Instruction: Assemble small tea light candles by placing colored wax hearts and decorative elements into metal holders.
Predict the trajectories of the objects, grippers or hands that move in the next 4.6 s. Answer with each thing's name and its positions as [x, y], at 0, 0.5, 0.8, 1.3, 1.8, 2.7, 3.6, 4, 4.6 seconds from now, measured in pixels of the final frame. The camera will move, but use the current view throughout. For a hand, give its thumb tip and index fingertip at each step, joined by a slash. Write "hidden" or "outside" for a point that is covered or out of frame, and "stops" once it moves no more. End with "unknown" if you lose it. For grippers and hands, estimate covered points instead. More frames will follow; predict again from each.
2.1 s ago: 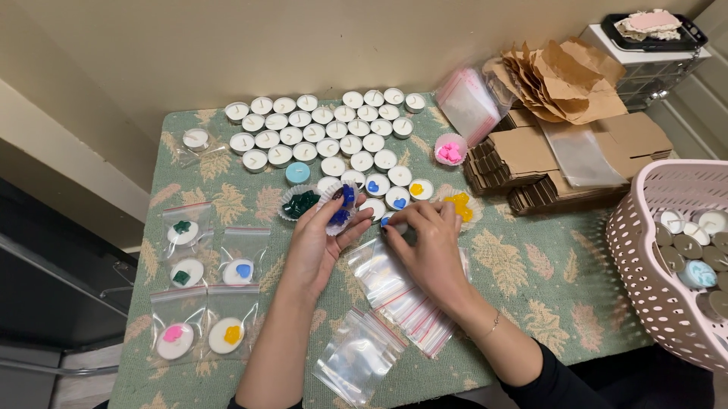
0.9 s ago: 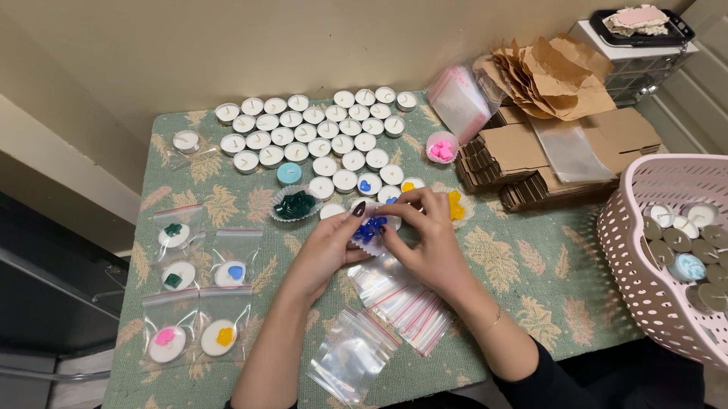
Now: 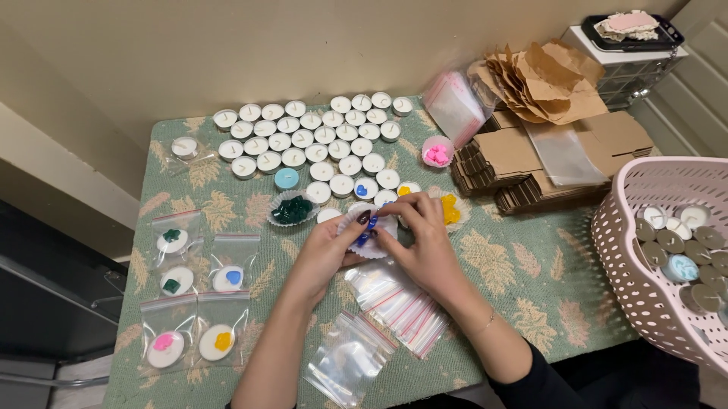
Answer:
white fluted paper cup: [367, 231] [367, 230] [361, 228] [350, 222] [349, 218] [341, 214] [308, 211] [306, 244] [323, 277]
blue wax heart: hidden hidden [370, 219] [422, 195] [409, 169] [387, 156] [358, 145] [354, 151] [373, 193]
left hand: [361, 221]/[374, 224] [357, 216]/[371, 222] [354, 211]/[368, 217] [348, 210]/[361, 197] [343, 206]/[358, 193] [328, 204]/[346, 193] [282, 200]/[306, 183] [282, 232]/[308, 216] [305, 269]/[322, 254]
right hand: [378, 235]/[383, 214] [372, 238]/[373, 209] [377, 232]/[379, 218] [423, 202]/[427, 191] [416, 175]/[409, 165] [393, 154]/[388, 152] [363, 145]/[357, 143] [362, 150]/[356, 146] [385, 201]/[379, 195]

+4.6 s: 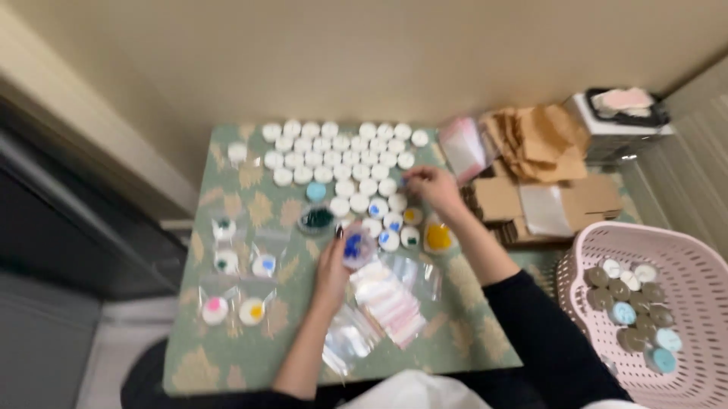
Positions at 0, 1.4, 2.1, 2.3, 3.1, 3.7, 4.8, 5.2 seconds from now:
white fluted paper cup: [356, 247] [345, 230] [348, 229] [350, 227] [348, 227] [348, 226] [360, 234] [356, 233]
blue wax heart: [404, 181] [408, 184] [404, 173] [399, 169] [388, 173] stops
left hand: [342, 238]/[356, 228] [330, 219]/[349, 207] [329, 222]/[346, 209] [330, 219]/[347, 209] [329, 216]/[350, 204] [328, 215]/[349, 202] [350, 223]/[362, 220] [347, 223]/[360, 212]
right hand: [414, 189]/[408, 184] [414, 186]/[409, 180] [409, 168]/[405, 164] [403, 169]/[399, 166] [390, 173]/[387, 170] [398, 159]/[394, 157] [370, 228]/[369, 215] [409, 201]/[398, 188]

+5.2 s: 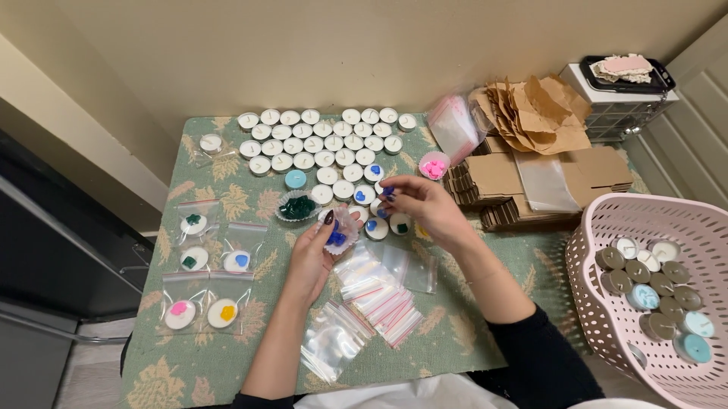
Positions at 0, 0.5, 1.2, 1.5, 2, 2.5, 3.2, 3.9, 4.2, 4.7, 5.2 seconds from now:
blue wax heart: [388, 191] [396, 185] [396, 177] [390, 182] [384, 186] stops
right hand: [393, 199]/[382, 186] [410, 185]/[398, 178] [401, 175]/[396, 173] [396, 181]/[393, 179] [388, 185]/[385, 182] [387, 185]/[385, 183] [387, 189]/[384, 184] [399, 168]/[400, 164] [388, 201]/[387, 189] [357, 232]/[349, 215] [361, 236]/[357, 223]

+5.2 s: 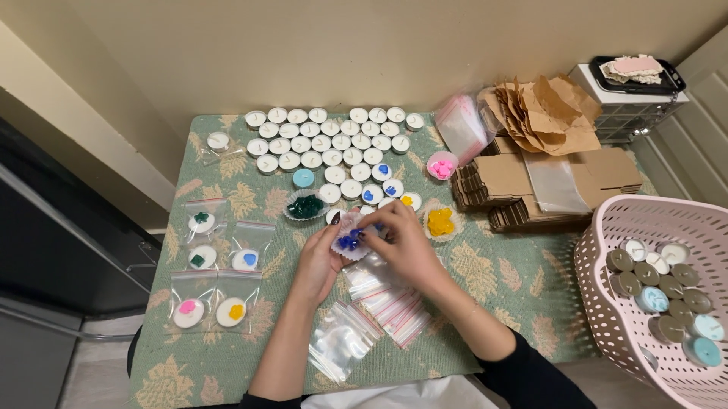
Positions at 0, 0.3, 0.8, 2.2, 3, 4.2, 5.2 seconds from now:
white fluted paper cup: [353, 236] [317, 232] [311, 235] [328, 239] [329, 233] [308, 233] [308, 232]
blue wax heart: [356, 234] [383, 195] [368, 206] hidden [366, 209] stops
blue wax heart: hidden hidden hidden hidden [340, 232] [347, 209] [343, 216]
left hand: [334, 223]/[352, 220] [299, 219]/[322, 203] [293, 223]/[316, 206] [315, 228]/[331, 212] [318, 233]/[330, 221] [297, 226]/[314, 208] [299, 227]/[315, 207]
right hand: [366, 240]/[362, 227] [391, 201]/[389, 193] [375, 213]/[375, 202] [337, 255]/[329, 238] [348, 239]/[344, 228] [356, 211]/[352, 204] [348, 217]/[343, 213]

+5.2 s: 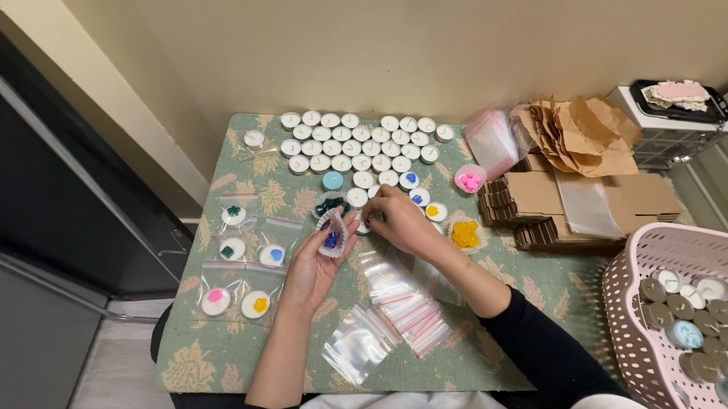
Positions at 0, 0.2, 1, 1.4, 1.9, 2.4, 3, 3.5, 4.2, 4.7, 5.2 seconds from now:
white fluted paper cup: [332, 234] [332, 234] [356, 246] stops
blue wax heart: hidden hidden hidden [360, 251] [390, 205] [396, 191] [391, 195] [399, 199] [394, 202] [378, 193] [377, 193]
left hand: [324, 228]/[341, 210] [324, 228]/[341, 210] [342, 235]/[360, 230] [342, 236]/[360, 226] stops
right hand: [373, 223]/[367, 218] [374, 224]/[366, 216] [373, 249]/[361, 231] [363, 263]/[359, 244] [393, 214]/[388, 206] [400, 198]/[389, 189] [405, 197]/[388, 185] [398, 207]/[392, 191] [395, 215]/[397, 200] [380, 202]/[385, 191] [378, 205]/[385, 192]

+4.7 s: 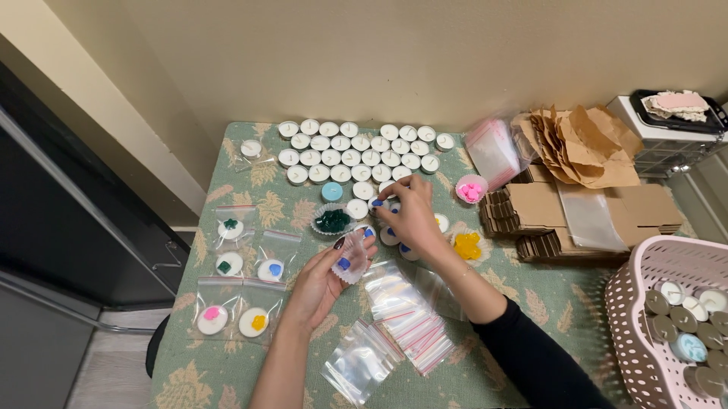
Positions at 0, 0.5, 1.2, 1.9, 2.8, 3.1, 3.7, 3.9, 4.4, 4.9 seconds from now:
white fluted paper cup: [351, 258] [354, 258] [353, 258] [359, 255] [357, 258] [355, 255] [353, 253] [358, 240] [362, 237] [363, 237]
blue wax heart: [344, 264] [346, 264] [346, 263] [354, 262] [381, 229] [407, 210] [405, 206] [403, 201] [414, 170] [409, 177]
left hand: [339, 245]/[358, 234] [342, 246]/[361, 234] [341, 247]/[361, 234] [347, 246]/[364, 239] [344, 248]/[363, 241] [343, 243]/[360, 228] [338, 242]/[359, 228] [343, 229]/[361, 214] [350, 226]/[369, 208] [350, 226]/[372, 211]
right hand: [379, 211]/[384, 200] [377, 214]/[384, 201] [390, 208]/[381, 198] [367, 274]/[361, 259] [393, 236]/[387, 233] [423, 208]/[412, 208] [421, 201]/[406, 201] [420, 198]/[406, 200] [418, 172]/[416, 165] [410, 182]/[410, 175]

